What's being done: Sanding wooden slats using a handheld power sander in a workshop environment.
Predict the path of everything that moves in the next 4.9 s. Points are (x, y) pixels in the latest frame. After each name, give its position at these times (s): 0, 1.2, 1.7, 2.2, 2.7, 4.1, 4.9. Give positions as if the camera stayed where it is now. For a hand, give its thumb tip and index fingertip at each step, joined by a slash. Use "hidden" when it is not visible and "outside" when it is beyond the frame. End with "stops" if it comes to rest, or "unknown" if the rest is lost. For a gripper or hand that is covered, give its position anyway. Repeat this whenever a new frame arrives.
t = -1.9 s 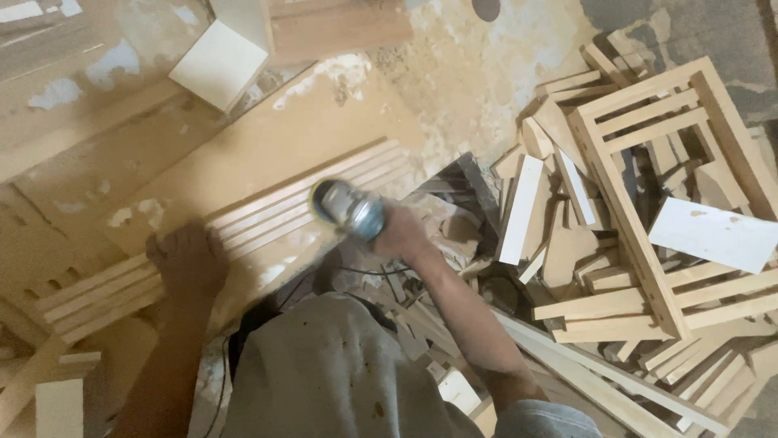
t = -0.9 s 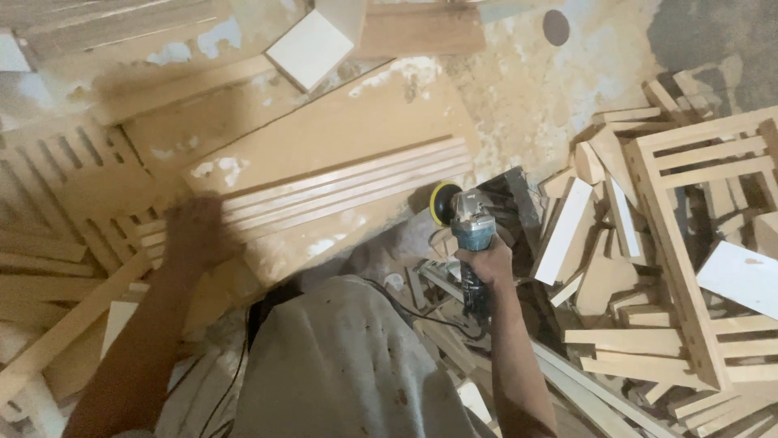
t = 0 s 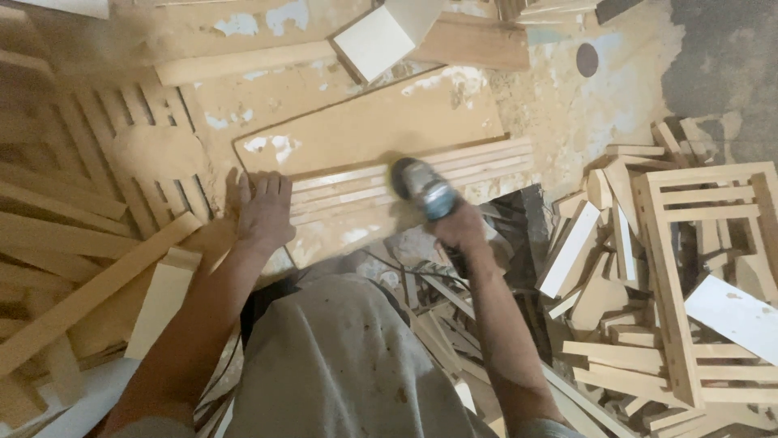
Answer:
blue handheld power sander with yellow disc: (435, 198) (456, 225) (459, 233) (401, 237) (381, 223) (365, 216) (474, 222)
bundle of long wooden slats with white faces: (387, 183) (388, 183) (418, 179) (424, 176) stops
left hand: (289, 226)/(286, 182) (292, 227)/(285, 182) (330, 223)/(320, 172) (318, 230)/(295, 171) (315, 229)/(296, 172) (313, 226)/(292, 169) (376, 259)/(364, 213)
right hand: (420, 229)/(439, 206) (442, 250)/(460, 232) (440, 252)/(463, 243) (394, 264)/(409, 242) (374, 253)/(388, 225) (372, 246)/(385, 219) (469, 219)/(464, 216)

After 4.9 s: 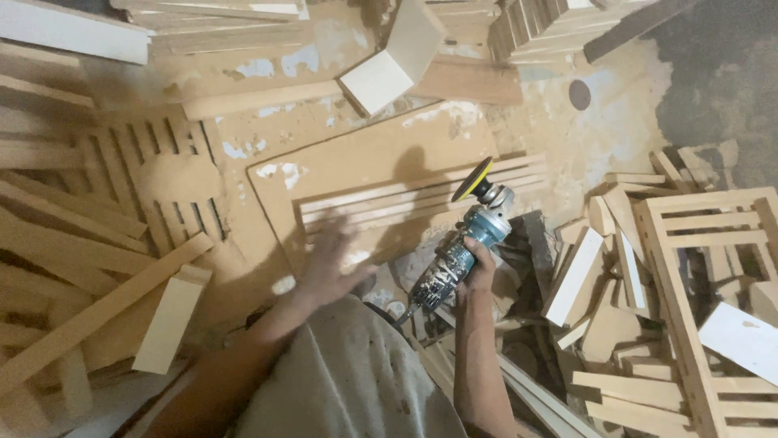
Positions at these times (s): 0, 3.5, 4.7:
blue handheld power sander with yellow disc: (470, 240) (335, 197) (335, 197)
bundle of long wooden slats with white faces: (422, 195) (503, 158) (578, 150)
left hand: (377, 275)/(366, 232) (319, 261)/(268, 261) (416, 205)/(410, 197)
right hand: (466, 237)/(461, 234) (528, 278)/(511, 242) (584, 263)/(573, 227)

